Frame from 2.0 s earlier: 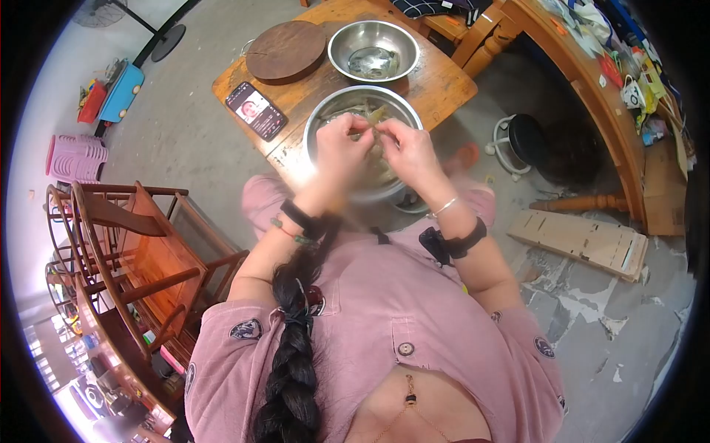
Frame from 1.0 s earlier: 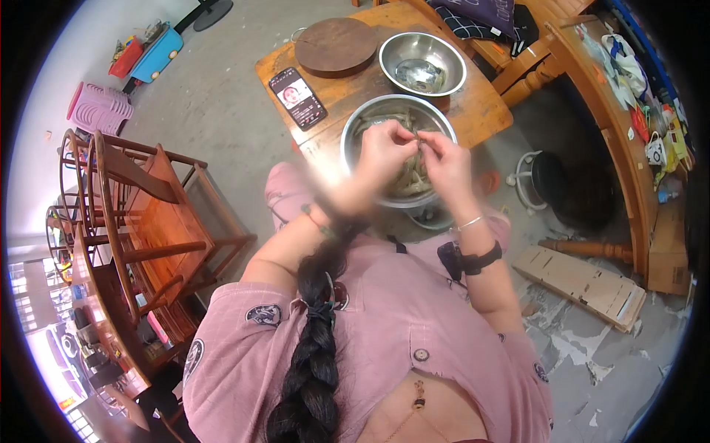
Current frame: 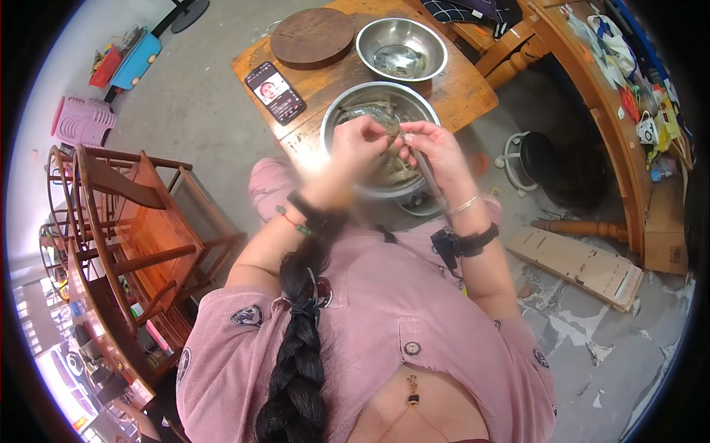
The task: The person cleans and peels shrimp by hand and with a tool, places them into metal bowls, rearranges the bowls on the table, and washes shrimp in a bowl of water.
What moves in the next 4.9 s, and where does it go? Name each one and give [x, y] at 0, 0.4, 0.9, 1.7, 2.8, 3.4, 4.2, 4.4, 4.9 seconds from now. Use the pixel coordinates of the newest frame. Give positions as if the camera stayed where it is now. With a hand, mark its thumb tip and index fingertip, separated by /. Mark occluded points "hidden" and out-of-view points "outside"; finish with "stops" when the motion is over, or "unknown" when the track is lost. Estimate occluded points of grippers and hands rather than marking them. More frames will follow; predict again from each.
metal shrimp deveining knife: [428, 179] [439, 169] hidden hidden hidden hidden hidden hidden hidden
raw grey shrimp: hidden hidden hidden hidden [387, 125] [385, 148] [383, 140] [380, 141] [380, 145]
left hand: [384, 135]/[379, 130] [380, 129]/[373, 123] [388, 71]/[394, 67] [399, 35]/[402, 34] [371, 124]/[367, 117] [381, 140]/[371, 134] [371, 136]/[363, 132] stops
right hand: [408, 133]/[401, 124] [418, 127]/[412, 117] [419, 127]/[412, 119] [427, 129]/[421, 117] [398, 135]/[393, 123] [397, 152]/[391, 142] [395, 145]/[387, 137] [395, 148]/[387, 141] [391, 150]/[385, 143]

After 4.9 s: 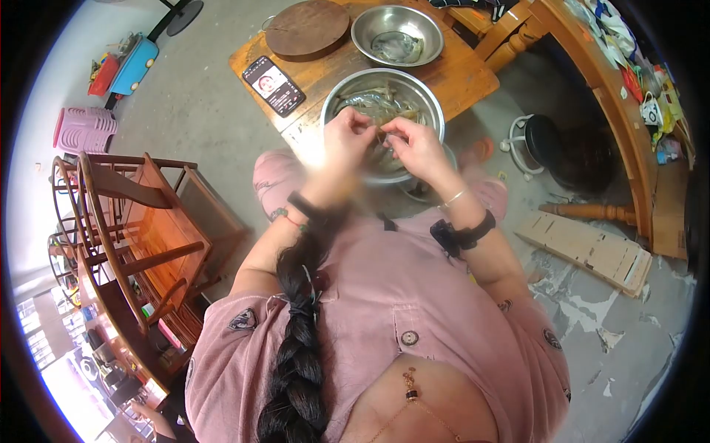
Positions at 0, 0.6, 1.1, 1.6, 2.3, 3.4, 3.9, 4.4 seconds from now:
left hand: [372, 125]/[365, 119] [371, 121]/[366, 116] [371, 121]/[366, 116] [374, 121]/[370, 117] [381, 124]/[373, 119] [380, 51]/[390, 50] [386, 56]/[388, 54] [396, 54]/[389, 55]
right hand: [391, 135]/[384, 129] [393, 133]/[386, 125] [394, 131]/[387, 124] [394, 128]/[388, 119] [391, 123]/[384, 114] [416, 119]/[409, 112] [423, 115]/[416, 108] [415, 112]/[411, 102]

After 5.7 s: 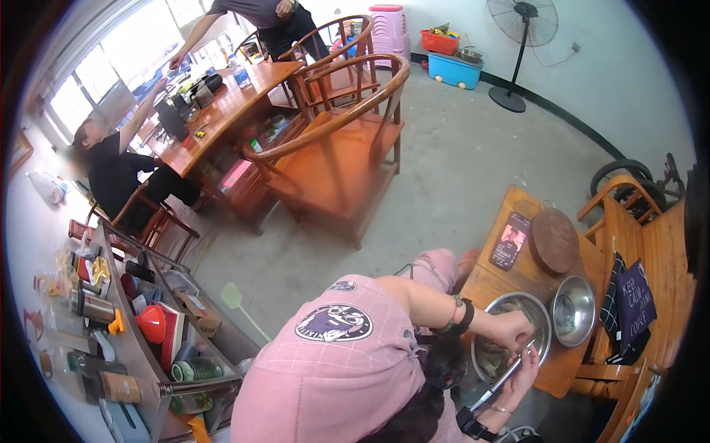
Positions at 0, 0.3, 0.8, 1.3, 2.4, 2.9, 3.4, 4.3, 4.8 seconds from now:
left hand: [514, 352]/[515, 337] [515, 347]/[518, 338] [519, 338]/[523, 331] [519, 333]/[523, 326] [522, 335]/[527, 328] [525, 339]/[528, 332] [523, 338]/[524, 331] [527, 327]/[529, 322] [569, 328]/[571, 327]
right hand: [526, 348]/[528, 343] [529, 344]/[533, 338] [528, 351]/[532, 344] [520, 350]/[525, 344] [522, 349]/[526, 343] [528, 347]/[534, 338] [527, 345]/[529, 337] [540, 355]/[543, 348] [532, 359]/[535, 352]

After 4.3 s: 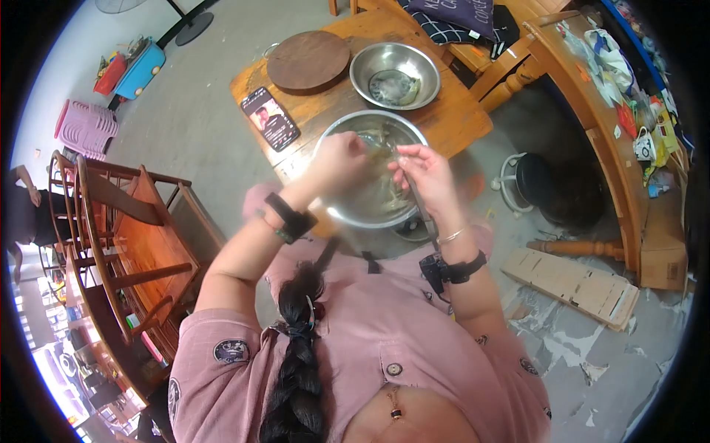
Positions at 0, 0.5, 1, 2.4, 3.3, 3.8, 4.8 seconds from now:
raw grey shrimp: hidden hidden hidden [393, 129] [370, 167] stops
left hand: [362, 152]/[358, 145] [410, 90]/[412, 87] [410, 102]/[405, 95] [383, 134]/[373, 126] [365, 161]/[357, 154] [367, 165]/[362, 158] [374, 172]/[364, 167]
right hand: [401, 156]/[396, 147] [405, 163]/[398, 154] [411, 160]/[405, 152] [404, 169]/[398, 159] [384, 176]/[377, 166] [385, 175]/[378, 163] [382, 170]/[377, 159]

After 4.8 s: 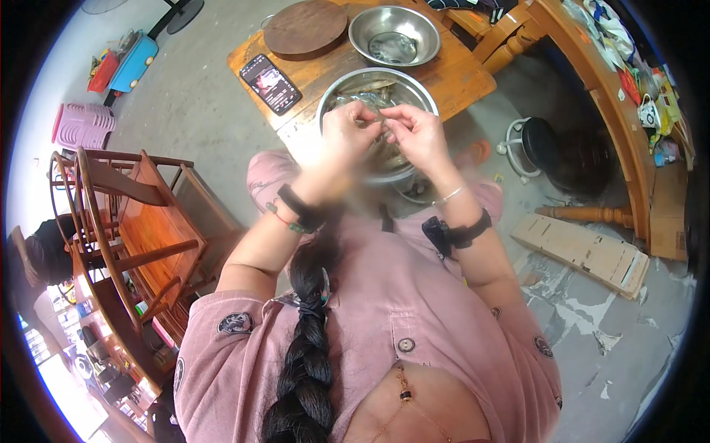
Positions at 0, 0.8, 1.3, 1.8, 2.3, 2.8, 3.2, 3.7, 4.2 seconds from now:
metal shrimp deveining knife: hidden [415, 163] [427, 160] [435, 165] [424, 182] [398, 152] [389, 143] [385, 140] [384, 138]
left hand: [380, 122]/[369, 118] [374, 125]/[366, 121] [360, 118]/[354, 115] [427, 144]/[418, 156] [436, 178]/[420, 181] [406, 156]/[393, 163] [396, 150]/[383, 158] [391, 147]/[381, 156] [390, 144]/[379, 154]
right hand: [388, 119]/[381, 110] [392, 122]/[386, 116] [410, 115]/[401, 108] [441, 115]/[441, 108] [459, 122]/[460, 116] [460, 153]/[461, 135] [453, 156]/[452, 139] [446, 156]/[451, 130] [453, 149]/[454, 133]

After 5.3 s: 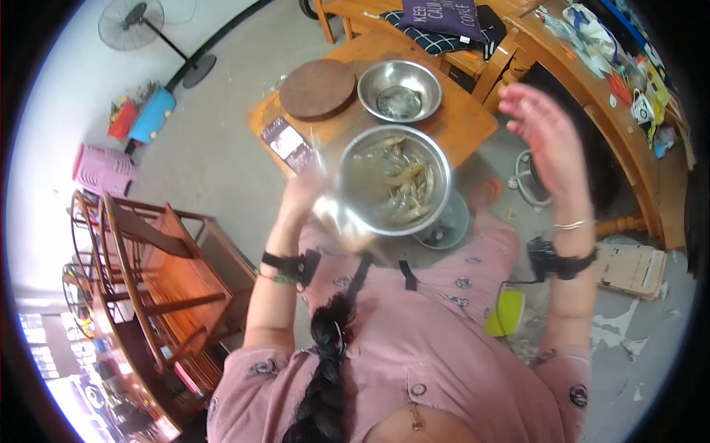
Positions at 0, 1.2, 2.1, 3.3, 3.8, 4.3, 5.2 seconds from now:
metal shrimp deveining knife: [323, 172] [345, 197] [346, 192] [329, 192] [338, 188] hidden hidden
left hand: [329, 171]/[328, 182] [346, 188]/[343, 198] [348, 186]/[347, 192] [333, 174]/[331, 185] [335, 174]/[334, 180] [332, 167]/[324, 169] [359, 206]/[359, 197]
right hand: [526, 100]/[511, 87] [601, 217]/[535, 113] [532, 170]/[458, 76] unknown

